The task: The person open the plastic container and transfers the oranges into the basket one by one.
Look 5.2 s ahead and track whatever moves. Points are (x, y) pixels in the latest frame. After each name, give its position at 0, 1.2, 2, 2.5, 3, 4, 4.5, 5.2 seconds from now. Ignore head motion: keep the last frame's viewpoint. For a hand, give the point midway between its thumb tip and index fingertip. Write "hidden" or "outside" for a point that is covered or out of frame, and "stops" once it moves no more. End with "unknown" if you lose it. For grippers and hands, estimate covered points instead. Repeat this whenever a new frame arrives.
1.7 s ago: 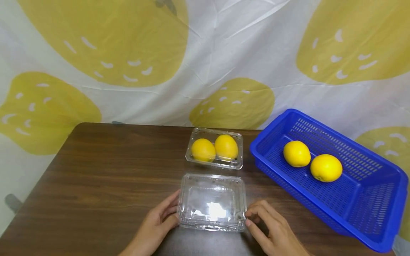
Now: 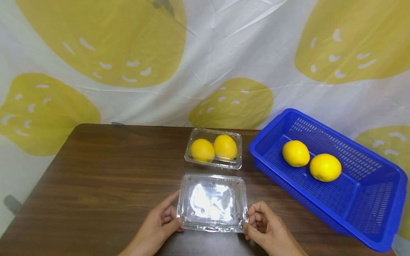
empty clear plastic clamshell container: (212, 203) (191, 197) (157, 187) (144, 170) (136, 159) stops
left hand: (185, 200) (165, 198) (133, 196) (122, 191) (126, 192) (151, 197) (160, 195) (174, 184)
right hand: (245, 217) (225, 202) (192, 185) (180, 171) (183, 169) (212, 174) (223, 178) (244, 173)

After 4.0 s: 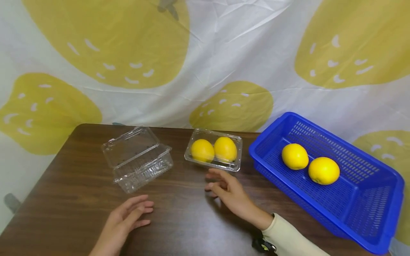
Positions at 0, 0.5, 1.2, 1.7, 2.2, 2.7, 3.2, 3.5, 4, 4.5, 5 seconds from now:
clear plastic container holding two oranges: (214, 151) (214, 151) (214, 151) (214, 151) (214, 151) (214, 150) (214, 152) (214, 154) (214, 162) (214, 168) (212, 172)
left hand: (152, 197) (161, 195) (174, 185) (183, 173) (189, 160) (194, 152) (195, 155) (195, 161) (196, 176) (198, 187) (189, 179)
right hand: (212, 175) (223, 179) (243, 175) (245, 169) (242, 166) (239, 161) (238, 162) (238, 163) (239, 164) (235, 163) (233, 164)

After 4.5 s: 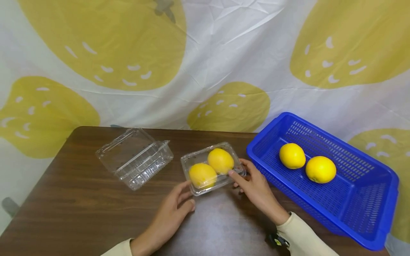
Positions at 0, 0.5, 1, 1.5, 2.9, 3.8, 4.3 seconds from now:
clear plastic container holding two oranges: (212, 169) (211, 172) (211, 180) (210, 187) (211, 196) stops
left hand: (197, 187) (188, 180) (184, 174) (189, 176) (192, 174) (197, 165) (194, 167)
right hand: (233, 163) (231, 164) (230, 168) (230, 169) (230, 169) (233, 216) (235, 210)

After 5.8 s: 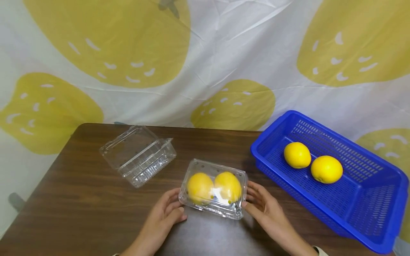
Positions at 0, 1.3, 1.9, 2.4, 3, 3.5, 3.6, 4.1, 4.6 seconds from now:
left hand: (187, 195) (186, 201) (187, 193) (194, 195) (202, 195) (211, 195) (212, 194) (219, 193) (223, 192)

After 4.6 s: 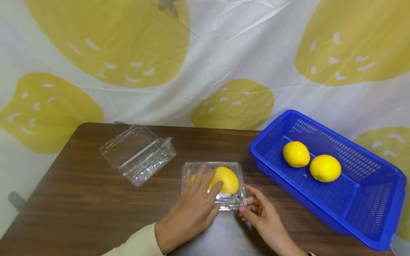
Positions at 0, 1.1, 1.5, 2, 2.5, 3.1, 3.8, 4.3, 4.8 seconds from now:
left hand: (222, 191) (239, 193) (239, 193) (240, 193) (240, 196) (241, 195) (242, 191) stops

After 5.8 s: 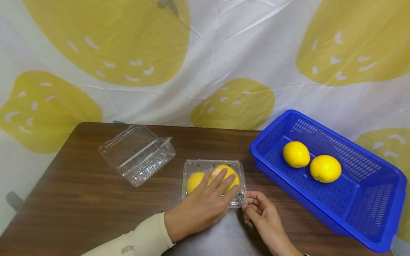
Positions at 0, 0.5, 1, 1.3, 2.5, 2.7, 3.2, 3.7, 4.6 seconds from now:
left hand: (234, 191) (224, 192) (215, 192) (208, 191) (198, 191) (197, 192) (197, 192) (197, 191) (195, 186)

